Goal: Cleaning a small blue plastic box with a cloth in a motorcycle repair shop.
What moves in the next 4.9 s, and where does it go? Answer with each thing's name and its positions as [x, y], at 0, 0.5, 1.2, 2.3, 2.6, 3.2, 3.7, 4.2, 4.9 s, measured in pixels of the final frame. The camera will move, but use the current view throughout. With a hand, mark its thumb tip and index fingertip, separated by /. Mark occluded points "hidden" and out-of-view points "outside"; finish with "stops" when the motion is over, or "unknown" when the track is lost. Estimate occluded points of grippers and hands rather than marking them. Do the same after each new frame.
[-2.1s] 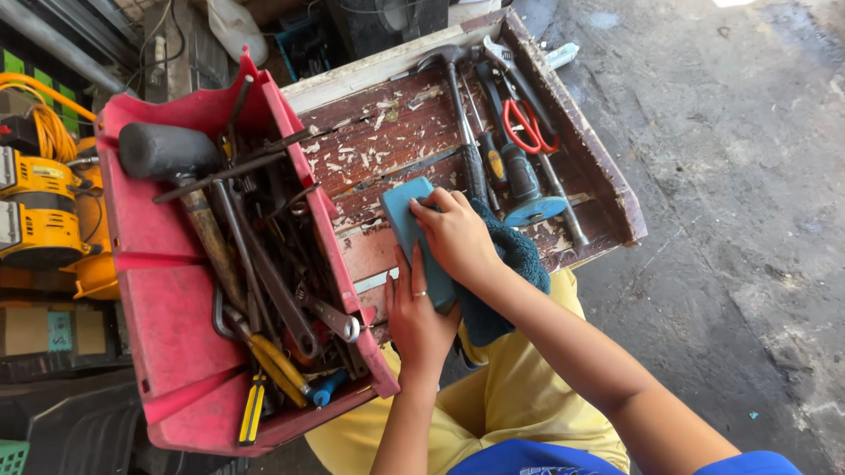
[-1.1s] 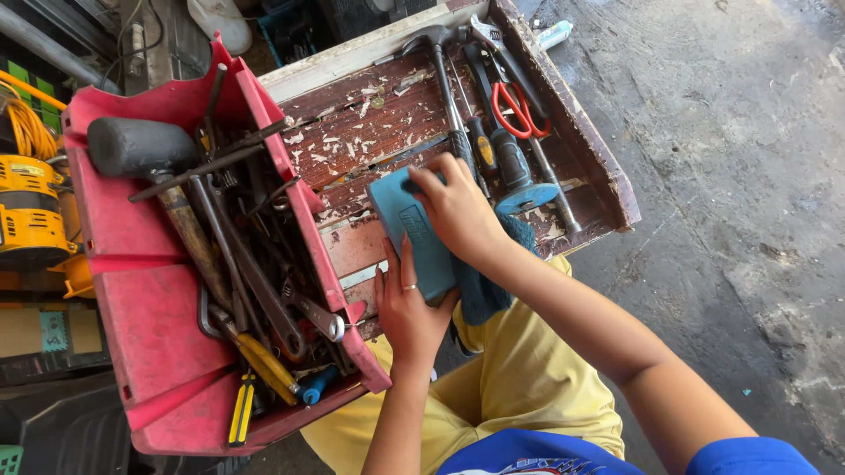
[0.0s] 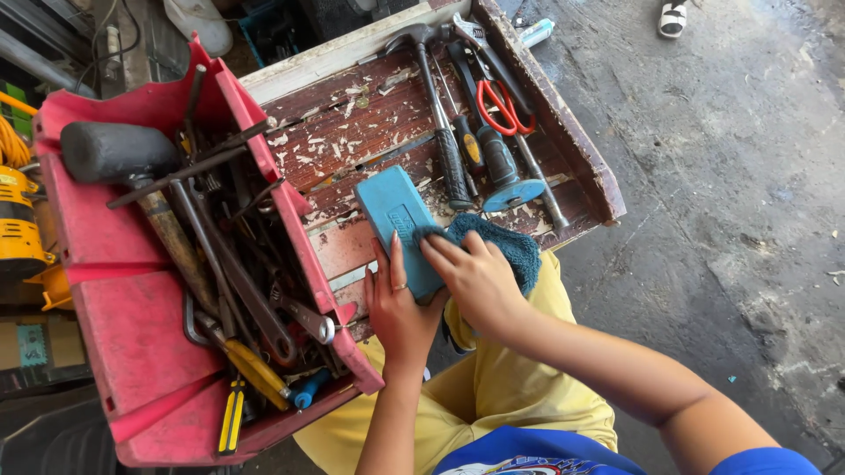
dark teal cloth: [502, 253] [504, 249] [500, 254] [512, 257] [509, 267] [511, 280] [507, 279] [479, 312] [500, 303]
left hand: [452, 281]/[393, 237] [445, 289]/[391, 237] [444, 283]/[394, 237] [448, 278]/[390, 237] [443, 277]/[389, 236] [442, 281]/[387, 238] [433, 277]/[386, 238] stops
right hand: [455, 268]/[423, 240] [439, 246]/[410, 216] [424, 212]/[399, 186] [464, 272]/[428, 233] [478, 301]/[441, 268] [449, 280]/[413, 251] [461, 293]/[415, 268] [478, 289]/[434, 275] [453, 307]/[435, 282]

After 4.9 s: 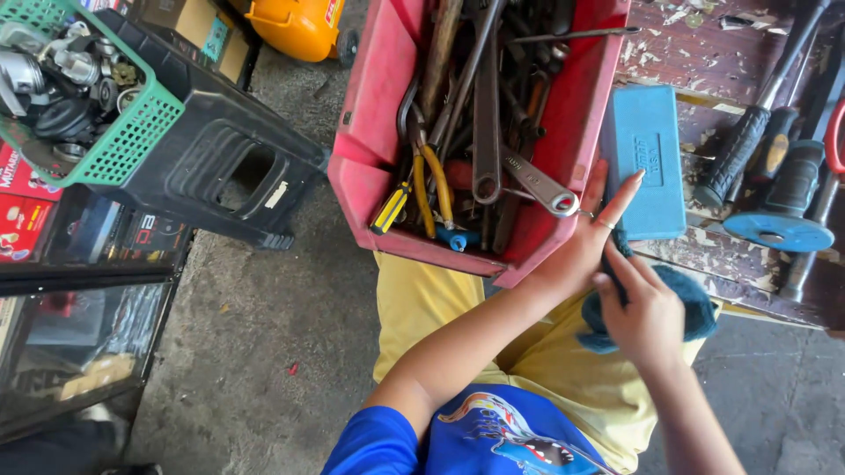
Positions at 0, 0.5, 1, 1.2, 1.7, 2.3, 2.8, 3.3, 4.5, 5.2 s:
small blue plastic box: [644, 162] [638, 160] [633, 156] [633, 154] [633, 157] [635, 155] [640, 153] [661, 159] [699, 137] [666, 179]
dark teal cloth: [667, 303] [663, 297] [625, 291] [625, 287] [659, 286] [661, 299] [633, 294] [627, 304] [614, 299] [676, 297]
left hand: [610, 236]/[637, 180] [612, 236]/[633, 181] [626, 237]/[630, 175] [622, 237]/[631, 174] [631, 234]/[630, 173] [637, 231]/[631, 171] [651, 207]/[587, 137] [675, 214]/[662, 130] [710, 195]/[660, 128] [629, 241]/[632, 168]
right hand: [610, 273]/[612, 239] [612, 253]/[616, 227] [638, 234]/[642, 229] [630, 230]/[634, 224] [685, 191]/[686, 181] [710, 248]/[710, 223] [681, 239]/[683, 221] [673, 243]/[667, 226] [645, 252]/[649, 244] [714, 225]/[718, 202]

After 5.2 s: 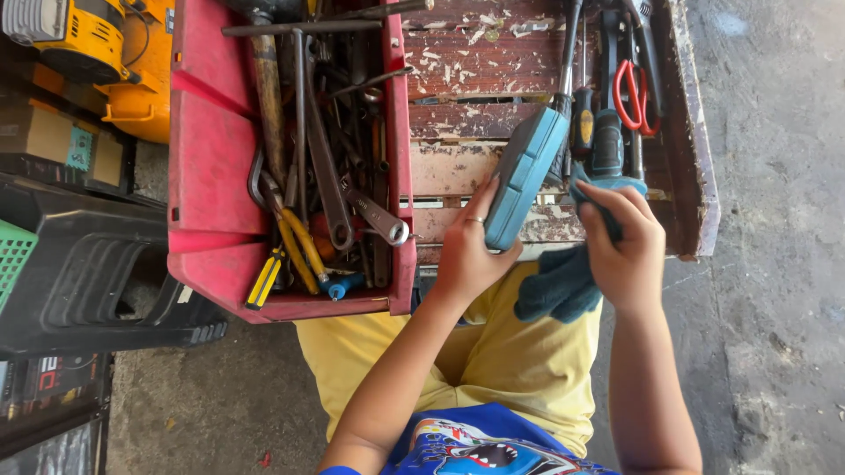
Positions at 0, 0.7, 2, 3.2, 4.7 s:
dark teal cloth: [562, 280] [546, 270] [571, 252] [569, 267] [563, 245]
right hand: [573, 209]/[569, 189] [516, 185]/[515, 183] [520, 170]/[525, 182] [517, 167]/[525, 185] [547, 145]/[530, 166]

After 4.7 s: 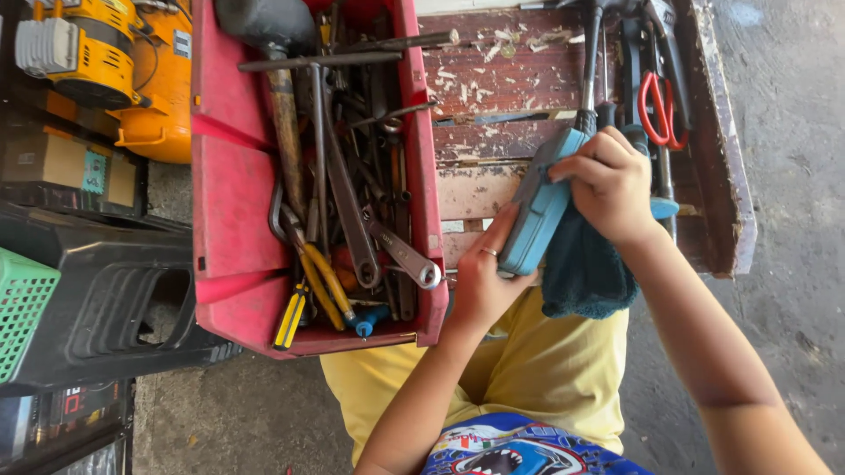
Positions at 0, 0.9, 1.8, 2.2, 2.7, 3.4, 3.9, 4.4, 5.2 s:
dark teal cloth: [586, 264] [584, 279] [585, 282] [594, 268] [597, 256] [584, 255] [584, 267] [582, 262] [585, 253]
right hand: [567, 160]/[548, 182] [554, 177]/[535, 201] [544, 195]/[537, 213] [538, 163]/[544, 171] [554, 147]/[554, 152] [549, 157]/[553, 162] [542, 167]/[540, 175] [544, 164]/[547, 163] [552, 144]/[555, 142]

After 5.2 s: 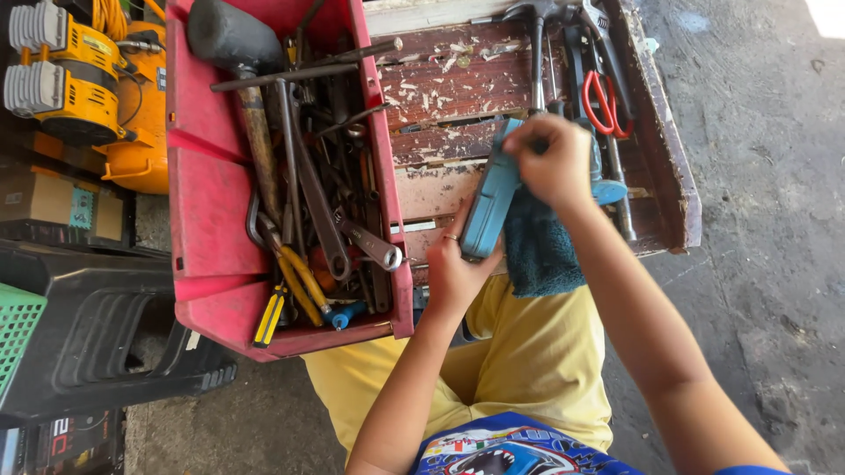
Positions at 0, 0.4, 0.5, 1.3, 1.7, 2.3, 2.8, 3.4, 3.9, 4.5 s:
small blue plastic box: [495, 190] [499, 188] [500, 186] [498, 190] [501, 185] [498, 183] [504, 184] [502, 188] [507, 188] [500, 232]
dark teal cloth: [543, 243] [549, 230] [548, 227] [537, 250] [561, 265] [560, 263] [564, 269] [527, 268] [530, 275] [542, 265]
left hand: [499, 243]/[471, 196] [501, 242]/[472, 197] [500, 242]/[473, 198] [498, 248]/[473, 195] [489, 248]/[469, 199] [476, 246]/[465, 197] [493, 250]/[475, 199] [495, 252]/[474, 200] [501, 247]/[470, 195] [521, 243]/[484, 203]
right hand: [504, 148]/[506, 146] [516, 117]/[519, 114] [519, 112]/[523, 110] [507, 156]/[508, 153] [486, 230]/[476, 236] [469, 250]/[468, 256] [481, 236]/[482, 240] [502, 201]/[501, 210] [502, 197]/[502, 195] [554, 193]/[558, 193]

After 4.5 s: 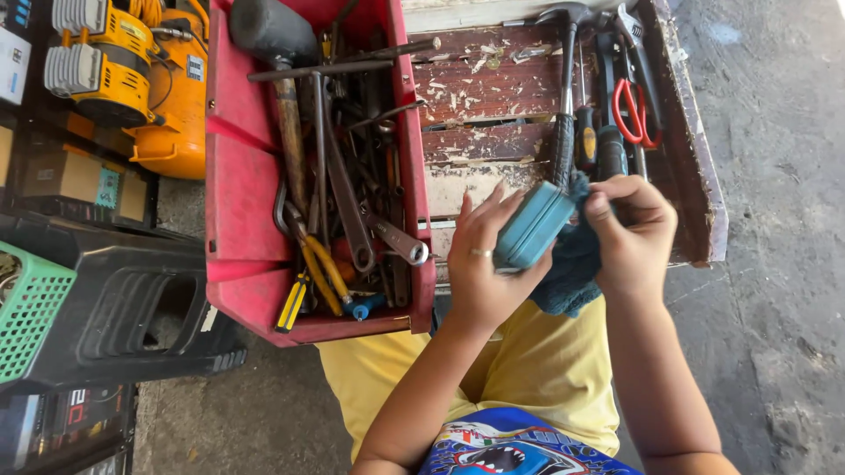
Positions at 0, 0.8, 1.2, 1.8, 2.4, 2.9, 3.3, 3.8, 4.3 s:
small blue plastic box: [533, 228] [557, 210] [560, 212] [555, 218] [553, 218] [541, 214] [536, 216] [535, 208] [553, 211]
dark teal cloth: [570, 264] [587, 252] [586, 250] [585, 250] [579, 260] [568, 270] [557, 275] [542, 288] [537, 286]
left hand: [554, 240]/[520, 198] [567, 228]/[543, 187] [564, 231]/[545, 186] [563, 237]/[549, 193] [560, 244]/[539, 187] [556, 236]/[540, 188] [557, 239]/[543, 179] [544, 230]/[539, 175] [567, 232]/[543, 184]
right hand: [586, 192]/[591, 193] [579, 155]/[579, 152] [572, 158]/[583, 162] [577, 182]/[584, 190] [584, 179]/[574, 197] [553, 207]/[557, 223] [550, 210]/[541, 245] [527, 226]/[514, 249] [538, 241]/[538, 254]

